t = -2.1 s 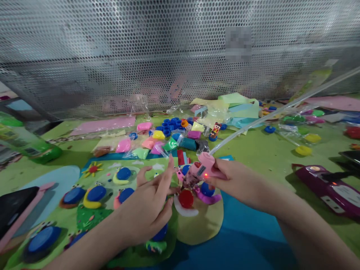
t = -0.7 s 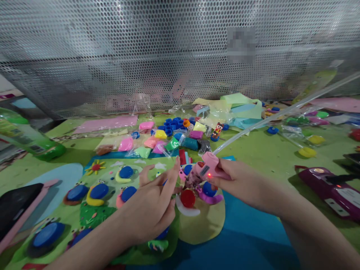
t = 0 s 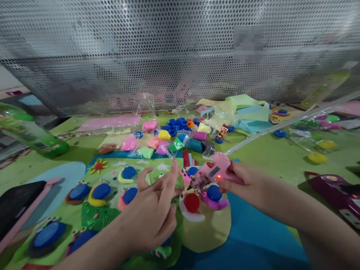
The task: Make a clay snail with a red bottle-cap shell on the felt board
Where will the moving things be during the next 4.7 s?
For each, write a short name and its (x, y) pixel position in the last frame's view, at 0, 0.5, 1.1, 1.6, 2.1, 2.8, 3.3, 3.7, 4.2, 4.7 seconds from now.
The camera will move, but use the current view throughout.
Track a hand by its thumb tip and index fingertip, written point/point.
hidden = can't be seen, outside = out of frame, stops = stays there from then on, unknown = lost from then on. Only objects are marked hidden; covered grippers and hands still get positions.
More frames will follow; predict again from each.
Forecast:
pink hot glue gun: (214, 170) (217, 165) (220, 158) (223, 156) (215, 162) (214, 164) (219, 165) (221, 163) (220, 161) (207, 170)
left hand: (171, 205)/(178, 162) (171, 216)/(182, 168) (164, 218)/(174, 170) (165, 213)/(179, 171) (165, 210)/(181, 173) (166, 216)/(182, 174) (169, 221)/(181, 173) (168, 220)/(180, 173) (166, 217)/(179, 174) (165, 208)/(179, 171)
right hand: (217, 177)/(231, 188) (219, 173)/(235, 183) (220, 165)/(238, 174) (223, 162)/(238, 171) (220, 171)/(237, 177) (217, 173)/(232, 181) (220, 172)/(234, 181) (222, 172)/(236, 181) (223, 168)/(236, 178) (213, 180)/(228, 185)

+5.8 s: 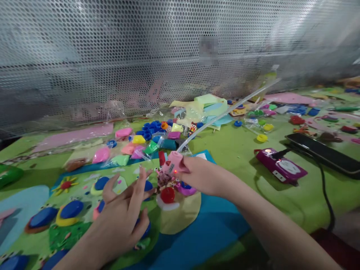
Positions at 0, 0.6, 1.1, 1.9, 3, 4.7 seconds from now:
pink hot glue gun: (172, 166) (172, 167) (172, 166) (173, 165) (201, 137) hidden
left hand: (142, 202)/(147, 169) (142, 203)/(147, 169) (143, 203)/(146, 170) (143, 204)/(148, 171) (134, 209)/(138, 174) (129, 207)/(126, 172)
right hand: (178, 174)/(190, 176) (178, 173)/(189, 176) (178, 173)/(187, 176) (178, 171)/(187, 176) (202, 140)/(218, 145) unknown

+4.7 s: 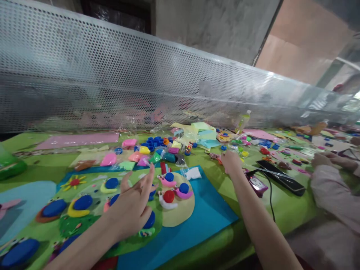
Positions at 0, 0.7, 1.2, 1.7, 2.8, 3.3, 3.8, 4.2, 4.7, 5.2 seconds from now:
pink hot glue gun: hidden (218, 157) (224, 162) stops
left hand: (145, 197)/(154, 166) (145, 204)/(159, 172) (142, 205)/(153, 169) (146, 208)/(161, 178) (147, 219)/(162, 176) (124, 173)/(124, 164) unknown

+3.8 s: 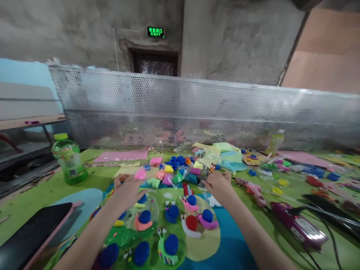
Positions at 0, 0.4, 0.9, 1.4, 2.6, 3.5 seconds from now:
bag of dark teal clay: (192, 178) (192, 178) (192, 178) (191, 172) (189, 216) (188, 206)
right hand: (203, 177)/(210, 188) (210, 178)/(216, 184) (208, 182)/(211, 180) (204, 184)/(205, 184) (183, 250)/(201, 245) (201, 206)/(212, 221)

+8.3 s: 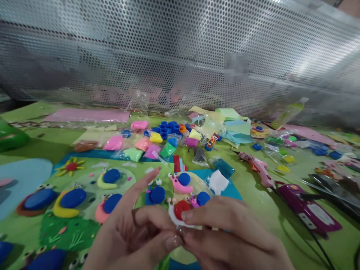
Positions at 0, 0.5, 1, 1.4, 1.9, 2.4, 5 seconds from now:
tiny piece of dark teal clay: (181, 235) (192, 213) (202, 194) (209, 181) (205, 170) (188, 175) hidden

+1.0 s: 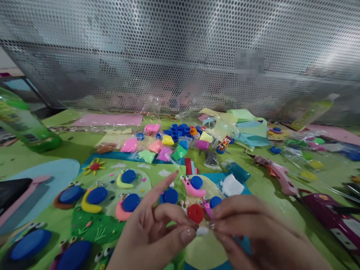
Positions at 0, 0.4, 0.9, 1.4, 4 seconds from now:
tiny piece of dark teal clay: (219, 199) (226, 186) (221, 174) (202, 179) hidden
left hand: (192, 222)/(174, 173) (183, 209)/(164, 167) (180, 190)/(162, 164) (189, 190)/(196, 171) unknown

